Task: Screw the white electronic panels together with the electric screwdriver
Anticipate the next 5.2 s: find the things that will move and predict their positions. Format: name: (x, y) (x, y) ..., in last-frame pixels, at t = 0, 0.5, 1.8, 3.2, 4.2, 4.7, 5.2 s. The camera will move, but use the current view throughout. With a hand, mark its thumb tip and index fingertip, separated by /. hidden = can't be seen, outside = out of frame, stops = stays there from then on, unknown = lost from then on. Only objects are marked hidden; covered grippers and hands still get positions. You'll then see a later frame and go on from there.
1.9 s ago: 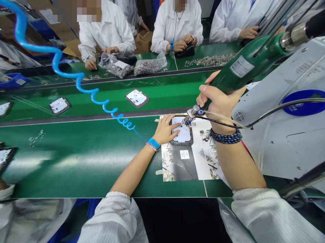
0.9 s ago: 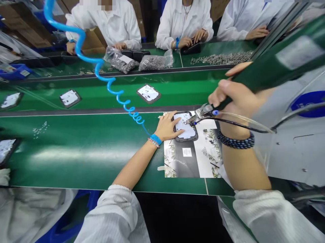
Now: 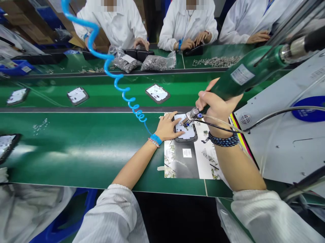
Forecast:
green electric screwdriver: (239, 76) (282, 75) (269, 83) (288, 80) (254, 75) (243, 75) outside
right hand: (201, 87)/(211, 91) (227, 83)/(241, 79) (217, 93)/(229, 89) (257, 83)/(275, 74) (209, 95)/(218, 89) (203, 96)/(211, 95) (280, 87)/(313, 74)

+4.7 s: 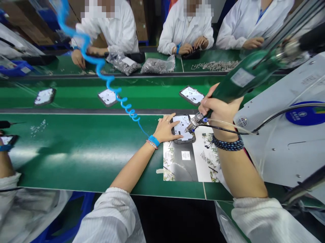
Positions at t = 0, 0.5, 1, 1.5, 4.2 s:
green electric screwdriver: (239, 81) outside (243, 84) (238, 86) (300, 91)
left hand: (183, 138)/(180, 122) (182, 137)/(179, 121) (180, 135)/(180, 121) (180, 135)/(179, 122) (167, 142)/(168, 145)
right hand: (201, 100)/(209, 99) (271, 94)/(300, 84) (200, 106)/(207, 100) (198, 108)/(205, 102) (253, 96)/(272, 84)

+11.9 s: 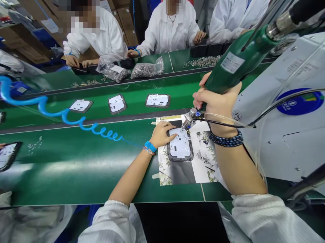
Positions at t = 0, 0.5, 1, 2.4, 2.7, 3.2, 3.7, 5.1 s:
green electric screwdriver: (230, 68) (217, 75) (250, 82) (243, 68) (221, 74) (202, 83) hidden (224, 74)
white panel with black frame: (180, 144) (179, 144) (187, 141) (183, 137) (184, 137) (183, 139) (181, 135) (182, 136)
left hand: (177, 135)/(176, 128) (176, 142)/(177, 124) (182, 140)/(178, 125) (177, 135)/(175, 125) (177, 136)/(176, 127) (176, 135)/(175, 128) (174, 134)/(173, 126) (174, 134)/(173, 126)
right hand: (194, 95)/(201, 87) (186, 99)/(195, 98) (203, 97)/(216, 84) (195, 91)/(204, 84) (187, 100)/(191, 89) (177, 103)/(182, 101) unknown

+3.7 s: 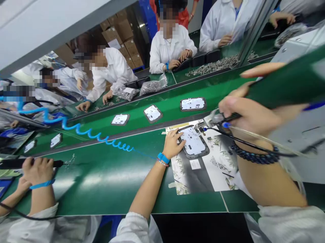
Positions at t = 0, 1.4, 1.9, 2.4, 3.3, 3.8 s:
green electric screwdriver: hidden (219, 84) (214, 85) (282, 79) (205, 90) hidden
left hand: (186, 141)/(184, 133) (185, 141)/(184, 133) (185, 140)/(184, 133) (187, 143)/(184, 132) (188, 144)/(184, 134) (190, 146)/(185, 134)

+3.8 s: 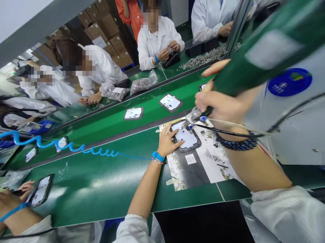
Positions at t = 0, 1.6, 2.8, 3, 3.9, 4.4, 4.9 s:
green electric screwdriver: hidden (278, 81) (204, 89) (285, 63) (190, 84) (303, 68) (192, 84)

